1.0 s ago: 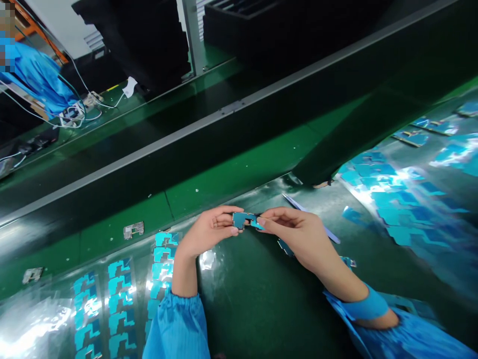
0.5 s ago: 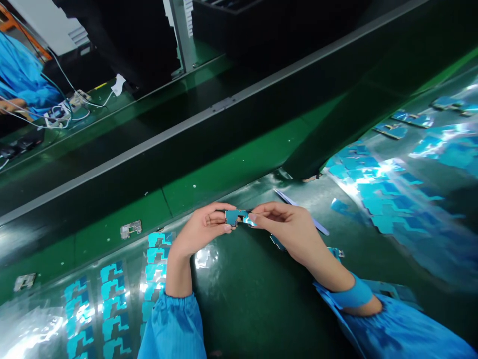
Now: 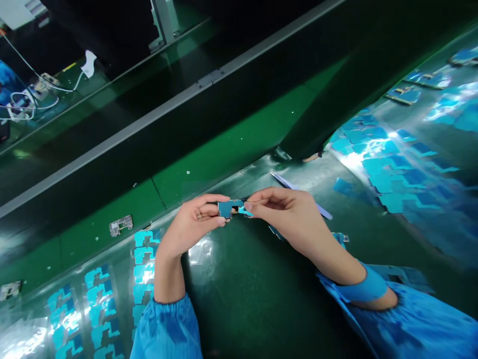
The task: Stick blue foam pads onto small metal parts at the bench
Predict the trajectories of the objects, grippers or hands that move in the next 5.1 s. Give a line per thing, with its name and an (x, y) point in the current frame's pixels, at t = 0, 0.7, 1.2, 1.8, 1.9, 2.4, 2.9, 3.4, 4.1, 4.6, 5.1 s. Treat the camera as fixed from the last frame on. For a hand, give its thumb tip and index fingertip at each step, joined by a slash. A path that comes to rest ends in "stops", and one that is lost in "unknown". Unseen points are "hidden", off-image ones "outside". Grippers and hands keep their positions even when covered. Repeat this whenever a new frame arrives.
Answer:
metal part covered with blue pad: (232, 208) (232, 209) (232, 208) (232, 209) (230, 208) (230, 204) (237, 193) (244, 197) (251, 203) (256, 207) (256, 207)
small silver metal part: (121, 225) (121, 225) (121, 225) (121, 225) (121, 225) (121, 225) (121, 225) (121, 225) (164, 202) (155, 230) outside
empty clear backing film: (202, 263) (202, 263) (202, 263) (202, 263) (202, 263) (202, 263) (202, 263) (202, 263) (202, 263) (204, 265) (211, 242)
left hand: (229, 222)/(229, 201) (229, 221)/(230, 201) (230, 222)/(229, 201) (231, 222)/(229, 201) (230, 222)/(228, 201) (231, 208)/(218, 200) unknown
right hand: (245, 205)/(247, 207) (244, 205)/(247, 207) (245, 206)/(246, 207) (243, 201)/(251, 198) (243, 200)/(250, 193) (239, 207)/(239, 195) (242, 194)/(246, 180) (258, 195)/(259, 183) (252, 218)/(248, 210) (213, 310)/(196, 263) (208, 337)/(196, 295)

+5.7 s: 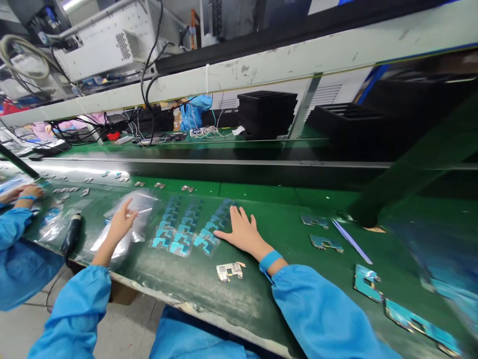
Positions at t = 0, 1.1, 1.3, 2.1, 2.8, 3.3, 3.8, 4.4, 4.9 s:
small silver metal part: (230, 270) (230, 270) (230, 270) (230, 270) (251, 246) stops
clear sheet of blue pads: (214, 227) (266, 222) (266, 222) (266, 216) stops
blue foam pad: hidden (262, 240) (263, 240) (281, 228) (257, 237) (252, 244) stops
left hand: (140, 212)/(134, 199) (264, 251)/(265, 236) (266, 250)/(269, 235) (259, 251)/(259, 236) (245, 251)/(244, 238) (248, 254)/(247, 239) stops
right hand: (217, 230)/(232, 208) (273, 249)/(270, 240) (274, 248)/(270, 234) (294, 235)/(298, 233) (264, 237)/(268, 241) (259, 242)/(266, 250) stops

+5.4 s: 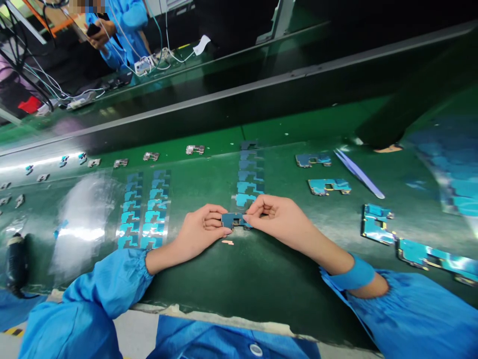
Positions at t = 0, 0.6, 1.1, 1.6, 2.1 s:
small silver metal part: (235, 221) (234, 220) (249, 211) (324, 205) (333, 207)
clear sheet of blue pads: (249, 178) (249, 178) (249, 178) (261, 232) (252, 223)
blue foam pad: (235, 219) (234, 218) (249, 209) (325, 203) (333, 205)
left hand: (231, 232)/(225, 215) (231, 232)/(223, 215) (224, 214)/(227, 206) (255, 286)/(260, 264) (252, 257)/(250, 221)
right hand: (242, 218)/(250, 218) (240, 225)/(237, 210) (265, 219)/(257, 198) (336, 192)/(343, 197) (261, 247)/(247, 211)

